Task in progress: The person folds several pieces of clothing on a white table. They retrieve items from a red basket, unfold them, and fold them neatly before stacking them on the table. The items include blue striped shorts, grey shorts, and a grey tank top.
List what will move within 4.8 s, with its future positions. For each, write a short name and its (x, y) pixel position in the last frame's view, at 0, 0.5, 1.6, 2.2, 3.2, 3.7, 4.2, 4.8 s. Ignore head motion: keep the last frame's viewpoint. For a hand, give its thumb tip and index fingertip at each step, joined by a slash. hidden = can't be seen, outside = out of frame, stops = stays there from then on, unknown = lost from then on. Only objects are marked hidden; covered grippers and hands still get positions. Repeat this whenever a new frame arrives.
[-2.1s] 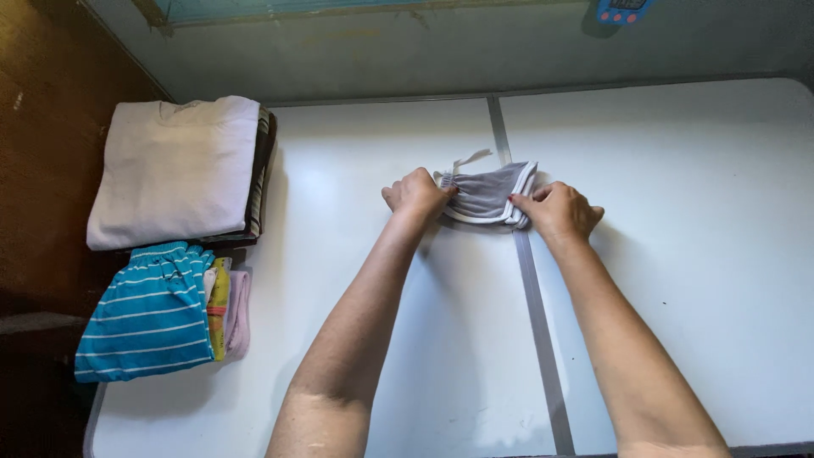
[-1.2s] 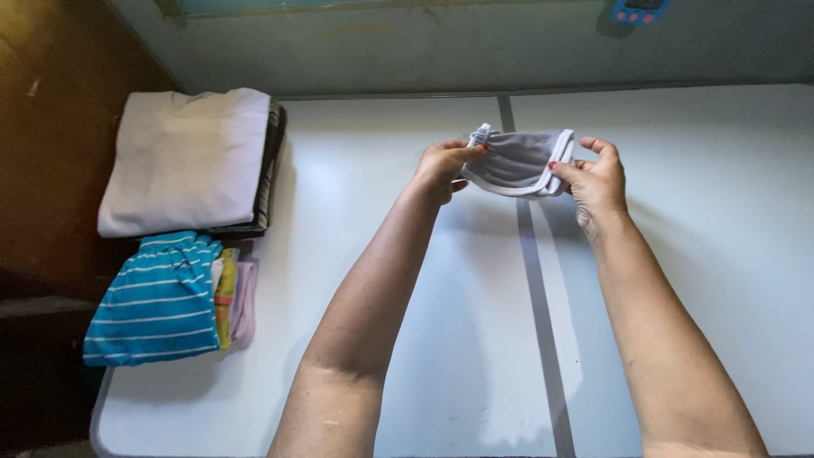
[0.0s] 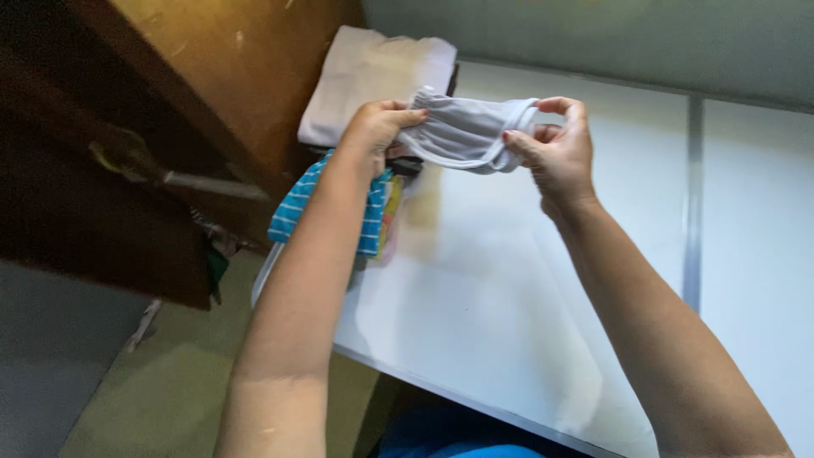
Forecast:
grey shorts with white trim: (466, 132) (328, 167) (349, 191) (353, 187) (351, 188) (351, 188) hidden hidden
left hand: (425, 115)/(416, 110) (299, 150)/(292, 146) (336, 162)/(317, 141) (343, 154)/(327, 135) (503, 126)/(491, 91) (618, 163)/(614, 131) outside outside
right hand: (504, 129)/(542, 101) (360, 168)/(391, 133) (353, 208)/(376, 166) (354, 197)/(371, 157) (558, 180)/(586, 141) (705, 231)/(753, 198) outside outside

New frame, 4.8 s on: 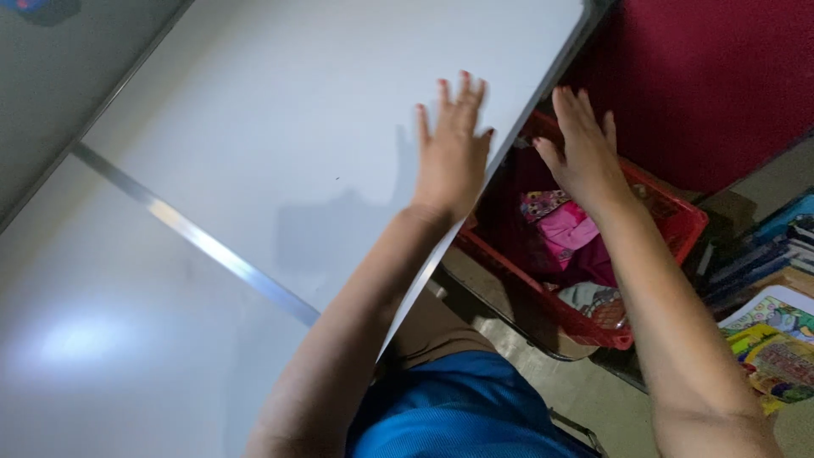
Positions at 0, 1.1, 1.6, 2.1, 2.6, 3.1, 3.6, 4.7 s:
light grey tank top: hidden hidden (523, 209) (521, 223) (552, 227) (569, 214) (556, 195) (604, 97)
left hand: (491, 136)/(479, 79) (501, 253)/(481, 243) (525, 233)/(493, 218) (517, 221)/(502, 220) (522, 240)/(521, 228) (547, 202)/(543, 202) (542, 156)/(556, 160) (560, 96)/(581, 96)
right hand: (540, 143)/(559, 90) (476, 204)/(467, 196) (539, 182)/(536, 185) (527, 252)/(536, 238) (584, 209)/(578, 205) (598, 188)/(585, 191) (583, 203)/(579, 195) (615, 108)/(614, 77)

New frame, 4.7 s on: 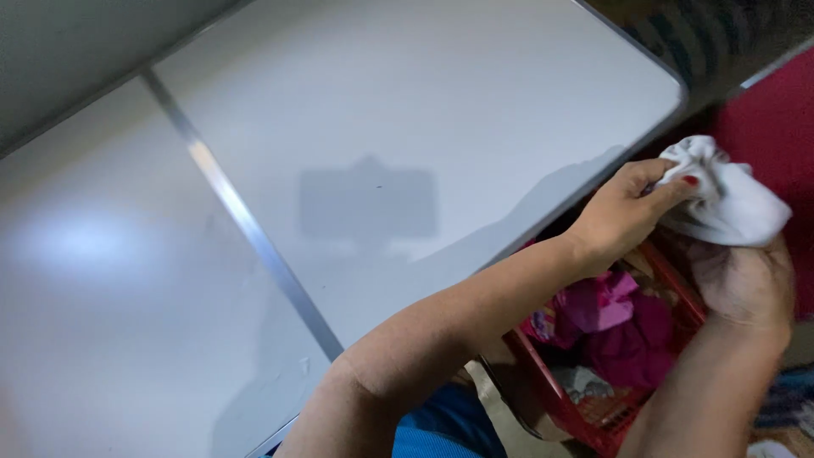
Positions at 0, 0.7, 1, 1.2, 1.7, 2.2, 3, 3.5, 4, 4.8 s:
light grey tank top: (722, 201) (356, 113) (213, 141) (142, 194) (178, 263) (198, 253) (172, 265) (180, 278) (154, 286) outside
left hand: (686, 186)/(702, 192) (299, 122)/(324, 122) (146, 156)/(172, 137) (39, 212)/(61, 191) (122, 279)/(109, 240) (181, 277)/(165, 252) (152, 293)/(135, 287) (255, 249)/(237, 223) (221, 229)/(222, 216) outside
right hand: (727, 214)/(732, 185) (391, 104)/(383, 93) (242, 120)/(249, 121) (224, 171)/(191, 151) (223, 212)/(207, 195) (264, 203)/(252, 203) (273, 216)/(250, 197) (270, 178)/(256, 157) (254, 171)/(248, 150) outside

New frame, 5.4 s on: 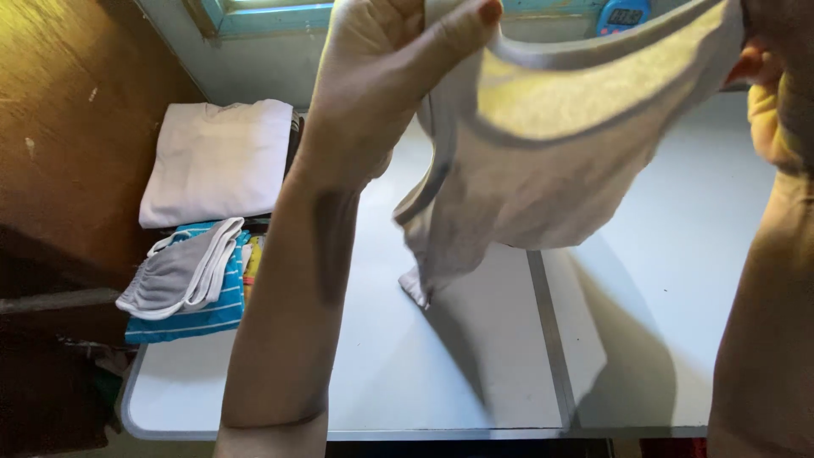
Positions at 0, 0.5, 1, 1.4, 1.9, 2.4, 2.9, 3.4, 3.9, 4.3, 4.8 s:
light grey tank top: (541, 172) (486, 242) (481, 261) (478, 265) (471, 246) (482, 157) (517, 79) (514, 218) (508, 225) (513, 222) (501, 214)
left hand: (474, 31)/(492, 5) (438, 156)/(432, 160) (403, 192)/(394, 185) (514, 238)/(516, 195) (512, 180)/(506, 175) (415, 65)/(417, 59) (383, 11)/(389, 4) (417, 136)/(409, 134) (434, 156)/(428, 156) (443, 150)/(439, 148) (477, 184)/(467, 156)
right hand: (763, 20)/(731, 6) (548, 150)/(537, 145) (519, 195)/(521, 199) (512, 236)/(519, 229) (515, 223)/(519, 180) (586, 152)/(588, 139) (722, 27)/(725, 13) (627, 126)/(627, 128) (590, 158)/(596, 160) (583, 153)/(596, 138) (510, 173)/(513, 148)

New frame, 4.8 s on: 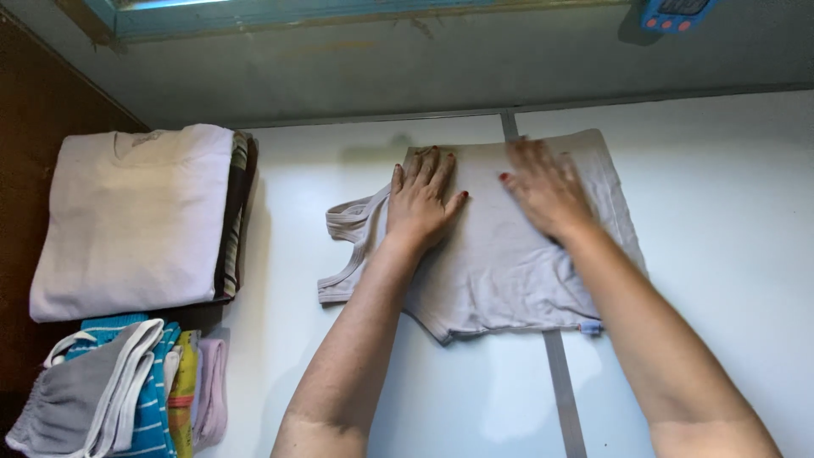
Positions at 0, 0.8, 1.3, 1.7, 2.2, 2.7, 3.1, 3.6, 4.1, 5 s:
light grey tank top: (496, 242) (494, 237) (483, 239) (489, 237) (484, 232) (484, 232) (484, 232) (484, 232) (479, 229) (486, 215)
left hand: (465, 193)/(451, 157) (463, 193)/(452, 154) (351, 210)/(335, 196) (317, 203)/(311, 195) (417, 200)/(422, 175) (393, 221)/(368, 190) (385, 202)/(360, 179) (375, 232)/(337, 200) (445, 317)/(442, 319) (471, 269)/(444, 215)
right hand: (506, 178)/(509, 144) (520, 198)/(531, 166) (518, 194)/(527, 164) (519, 193)/(528, 163) (519, 192)/(527, 162) (519, 192)/(528, 161) (523, 188)/(534, 155) (518, 185)/(530, 154) (515, 185)/(526, 155) (559, 206)/(578, 171)

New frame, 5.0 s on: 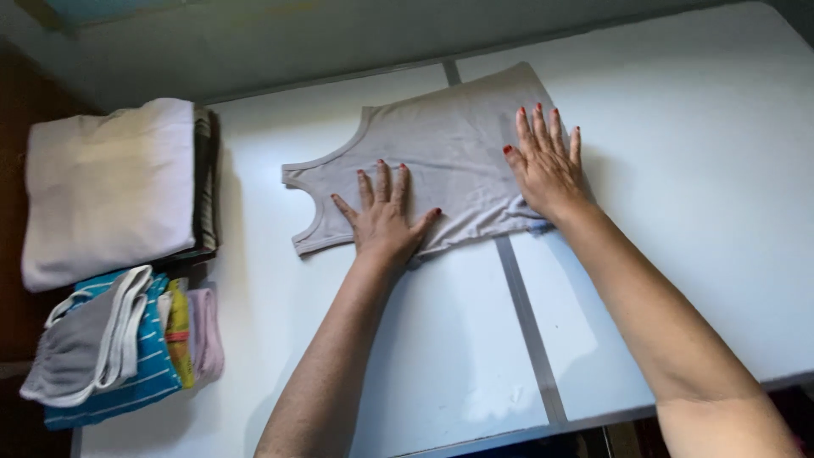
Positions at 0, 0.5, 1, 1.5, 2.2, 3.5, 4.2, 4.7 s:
light grey tank top: (445, 165) (439, 166) (438, 167) (441, 167) (439, 179) (440, 157) (440, 149) (426, 159)
left hand: (435, 213)/(405, 169) (445, 223)/(402, 167) (444, 229)/(401, 168) (464, 249)/(432, 180) (400, 210)/(361, 169) (389, 191)/(380, 187) (441, 214)/(446, 174) (398, 241)/(392, 193)
right hand: (506, 145)/(521, 113) (530, 168)/(545, 130) (535, 187)/(541, 154) (522, 191)/(539, 154) (513, 181)/(535, 146) (582, 154)/(579, 135) (466, 179)/(450, 145) (509, 199)/(510, 158)

